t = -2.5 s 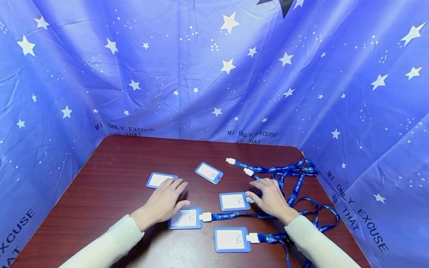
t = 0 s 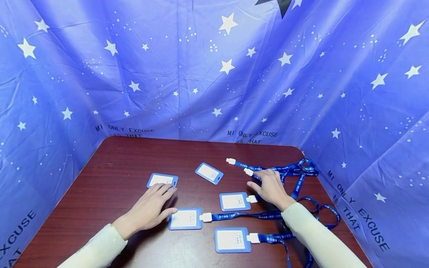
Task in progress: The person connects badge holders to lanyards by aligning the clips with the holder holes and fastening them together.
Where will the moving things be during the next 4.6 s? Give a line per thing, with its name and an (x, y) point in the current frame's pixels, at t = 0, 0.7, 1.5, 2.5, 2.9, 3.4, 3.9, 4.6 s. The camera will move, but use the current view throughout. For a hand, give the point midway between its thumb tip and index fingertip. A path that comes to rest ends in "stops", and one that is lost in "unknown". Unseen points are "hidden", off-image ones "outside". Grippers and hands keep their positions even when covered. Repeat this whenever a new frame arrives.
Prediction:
right hand: (256, 179) (257, 175) (255, 172) (254, 175) (254, 175) (253, 177) (252, 177) (247, 180)

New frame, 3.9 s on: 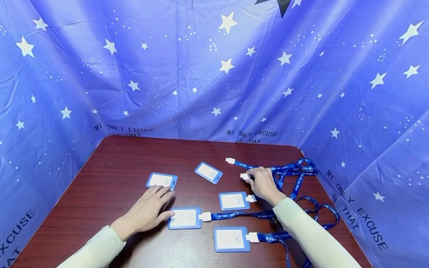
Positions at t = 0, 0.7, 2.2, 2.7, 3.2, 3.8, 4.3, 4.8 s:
blue lanyard with white clip: (284, 173) (283, 173) (279, 174) (277, 173) (275, 174) stops
left hand: (179, 203) (178, 202) (174, 186) (173, 183) stops
right hand: (252, 177) (246, 179) (241, 183) (239, 183) (235, 185) (234, 184) stops

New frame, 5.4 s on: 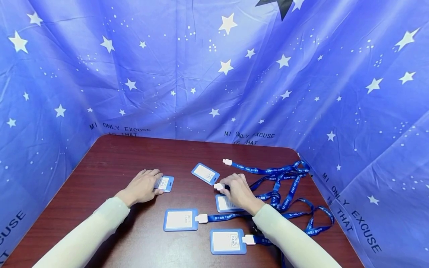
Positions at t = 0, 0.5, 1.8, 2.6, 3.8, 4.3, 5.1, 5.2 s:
blue lanyard with white clip: (268, 177) (266, 178) (261, 180) (257, 181) (251, 182) (248, 182) (244, 182) (244, 181)
right hand: (225, 187) (221, 187) (213, 188) (207, 187) (198, 187) (195, 186) (189, 185) (188, 185)

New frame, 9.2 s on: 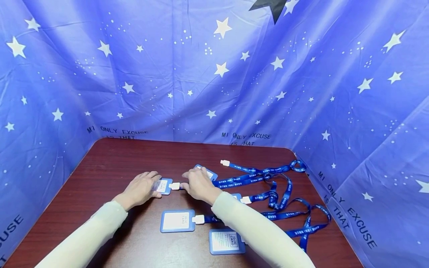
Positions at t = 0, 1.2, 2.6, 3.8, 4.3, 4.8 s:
left hand: (166, 186) (171, 185) (178, 194) (189, 201) stops
right hand: (186, 180) (202, 181) (220, 177) (231, 169) (233, 165) (232, 163)

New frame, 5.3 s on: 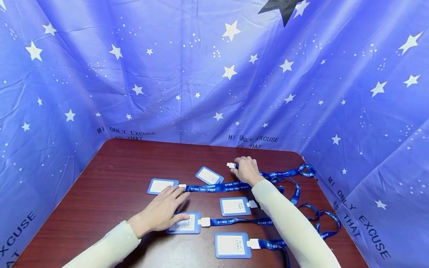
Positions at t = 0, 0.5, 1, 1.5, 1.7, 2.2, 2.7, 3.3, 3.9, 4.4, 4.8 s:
right hand: (239, 165) (238, 165) (238, 169) (238, 171) (238, 169) (238, 169) (239, 170) (239, 172) stops

